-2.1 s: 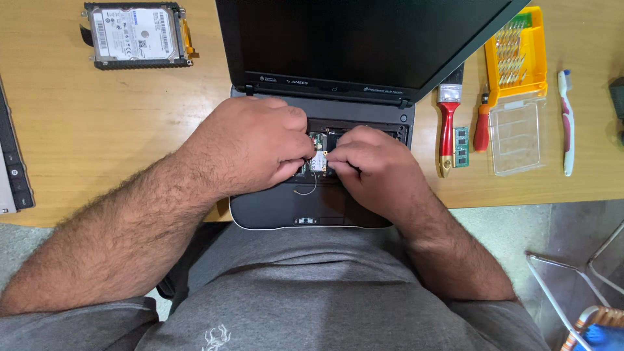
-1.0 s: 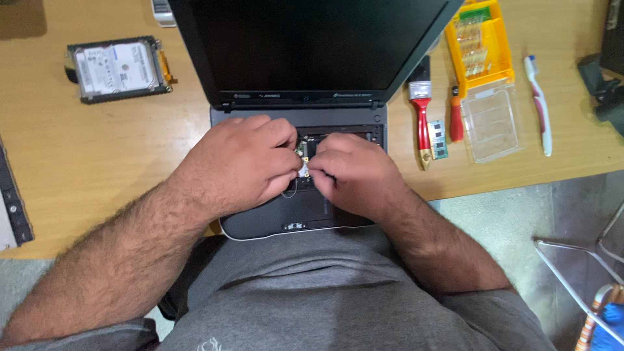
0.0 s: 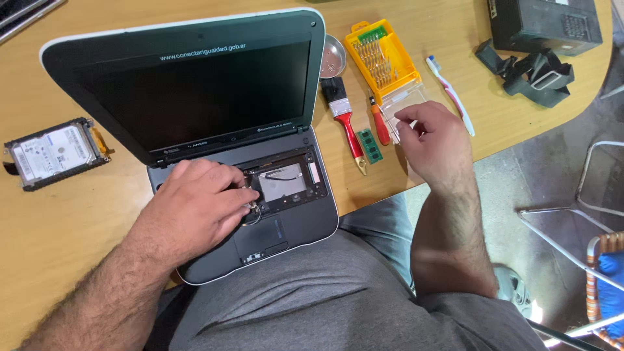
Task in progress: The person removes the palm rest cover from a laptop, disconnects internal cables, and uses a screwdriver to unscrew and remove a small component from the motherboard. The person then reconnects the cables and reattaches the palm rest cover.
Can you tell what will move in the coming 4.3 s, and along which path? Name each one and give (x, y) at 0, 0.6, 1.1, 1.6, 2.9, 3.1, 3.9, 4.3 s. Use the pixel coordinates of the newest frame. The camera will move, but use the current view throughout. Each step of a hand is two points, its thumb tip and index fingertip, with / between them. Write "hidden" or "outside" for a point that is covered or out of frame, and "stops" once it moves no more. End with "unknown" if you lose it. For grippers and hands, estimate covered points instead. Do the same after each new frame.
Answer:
red and orange screwdriver: (379, 121) (379, 120) (396, 20) (366, 34) (356, 40) (377, 34) (265, 166) (269, 170)
left hand: (247, 213)/(252, 198) (245, 213)/(253, 194) (236, 210)/(242, 196) (234, 211)/(235, 201) (235, 208)/(233, 202) (235, 207)/(235, 202) (233, 211)/(233, 206) (222, 194)/(227, 194)
right hand: (405, 126)/(397, 118) (384, 131)/(383, 113) (391, 23)/outside (365, 34)/(373, 18) (358, 37)/(363, 21) (386, 28)/(397, 14) (280, 153)/(292, 134) (285, 166)/(305, 149)

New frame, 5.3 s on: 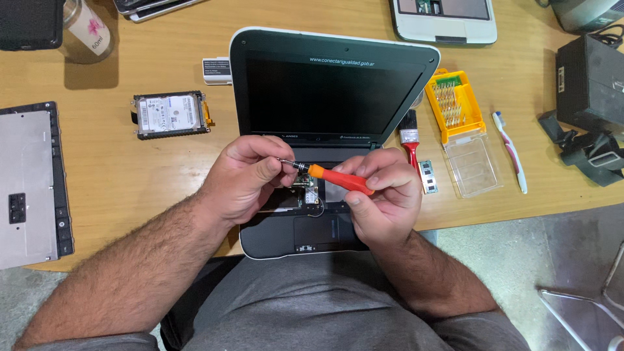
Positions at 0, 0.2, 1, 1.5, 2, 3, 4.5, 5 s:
red and orange screwdriver: (335, 177) (336, 178) (331, 182) (337, 185) (341, 186) (379, 181) (361, 198) (345, 199)
left hand: (280, 161)/(284, 153) (280, 160)/(283, 153) (279, 165)/(283, 157) (288, 171)/(290, 166) (296, 179)/(298, 169) (311, 199)/(311, 195) (314, 197)/(315, 196) (311, 197)/(309, 197)
right hand: (350, 194)/(376, 188) (351, 196)/(377, 190) (345, 202)/(368, 194) (339, 200)/(360, 192) (347, 195)/(362, 187) (386, 181)/(415, 174) (357, 200)/(377, 189) (339, 204)/(352, 188)

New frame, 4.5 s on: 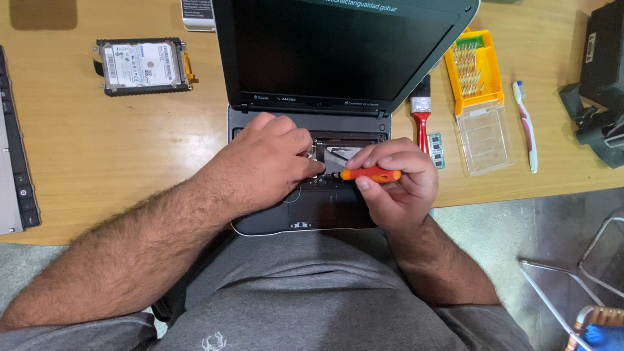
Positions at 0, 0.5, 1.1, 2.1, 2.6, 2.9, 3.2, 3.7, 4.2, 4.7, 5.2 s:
red and orange screwdriver: (366, 175) (348, 175) (342, 173) (323, 179) (327, 174) (331, 172) (327, 175) (327, 175) (324, 176) (324, 178) hidden
left hand: (312, 170)/(313, 169) (309, 170)/(306, 170) (310, 167)/(303, 170) (307, 165)/(302, 168) (310, 166)/(301, 168) (309, 165)/(300, 170) (310, 165)/(301, 170) (310, 166)/(301, 169) (309, 164)/(302, 167) (309, 164)/(301, 168) (289, 159)/(294, 158)
right hand: (361, 176)/(385, 165) (340, 180)/(356, 163) (333, 178)/(346, 159) (322, 190)/(322, 178) (321, 182)/(332, 174) (322, 180)/(334, 171) (320, 185)/(330, 173) (322, 184)/(329, 174) (319, 183)/(325, 176) (319, 182)/(323, 180) (351, 190)/(344, 194)

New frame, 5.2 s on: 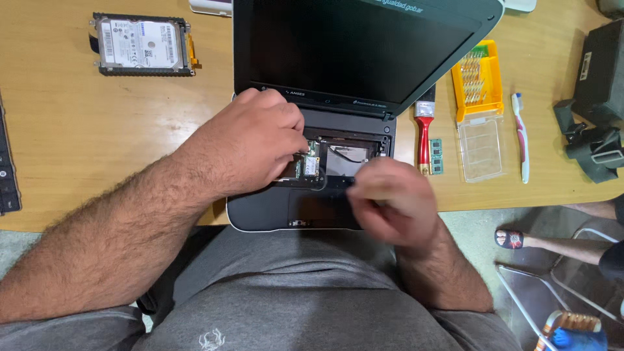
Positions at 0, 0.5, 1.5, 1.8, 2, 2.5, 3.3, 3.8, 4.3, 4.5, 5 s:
thin gray antenna cable: (322, 187) (318, 188) (323, 165) (323, 164) (323, 163) (323, 161) (320, 158) (321, 161) (322, 162) hidden hidden
left hand: (292, 154)/(298, 153) (304, 147)/(290, 150) (305, 158)/(301, 163) (306, 156)/(300, 163) (305, 155)/(303, 165) (306, 161)/(301, 170) (302, 157)/(296, 170) (303, 158)/(296, 166) (304, 162)/(300, 169) (300, 161)/(303, 168) (302, 159)/(306, 168)
right hand: (356, 190)/(351, 193) (322, 189)/(326, 191) (333, 170)/(336, 166) (331, 166)/(334, 165) (330, 165)/(334, 165) (332, 166)/(333, 163) stops

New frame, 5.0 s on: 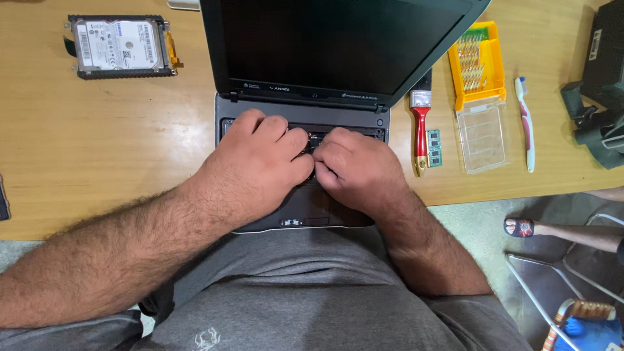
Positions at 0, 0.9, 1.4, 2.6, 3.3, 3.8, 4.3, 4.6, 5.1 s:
red and orange screwdriver: hidden (325, 165) hidden hidden hidden hidden (435, 164) (420, 152) (399, 152)
left hand: (288, 158)/(293, 168) (292, 161)/(292, 168) (291, 155)/(283, 162) (262, 145)/(270, 140) (276, 158)/(269, 152) (270, 150)/(267, 148) (270, 153)/(270, 149) (276, 147)/(275, 147) (188, 205)/(190, 202)
right hand: (319, 160)/(318, 159) (321, 165)/(323, 160) (319, 164)/(314, 160) (321, 163)/(309, 149) (317, 165)/(302, 149) (325, 160)/(323, 147) (432, 174)/(448, 173) (404, 165)/(408, 170) (388, 178)/(383, 176)

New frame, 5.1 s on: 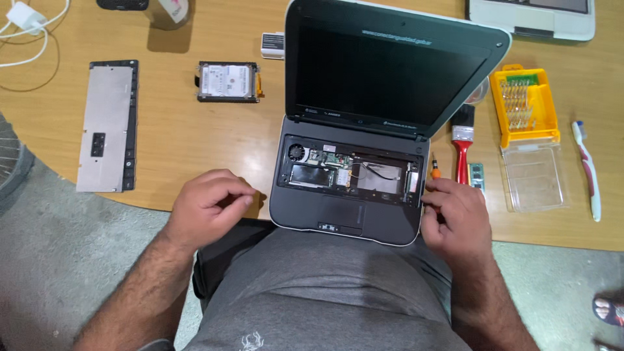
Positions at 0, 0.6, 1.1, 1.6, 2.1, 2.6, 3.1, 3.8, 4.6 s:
left hand: (253, 196)/(256, 193) (262, 198)/(263, 196) (268, 193)/(265, 192) (266, 187)/(267, 191) (287, 188)/(286, 179) (287, 206)/(280, 166) (289, 226)/(282, 179) (308, 235)/(304, 228) (305, 239)/(314, 231)
right hand: (428, 203)/(423, 200) (426, 207)/(421, 193) (430, 202)/(423, 196) (430, 202)/(423, 198) (437, 198)/(425, 192) (437, 195)/(426, 188) (421, 216)/(426, 212) (389, 242)/(394, 240) (389, 240)/(394, 237)

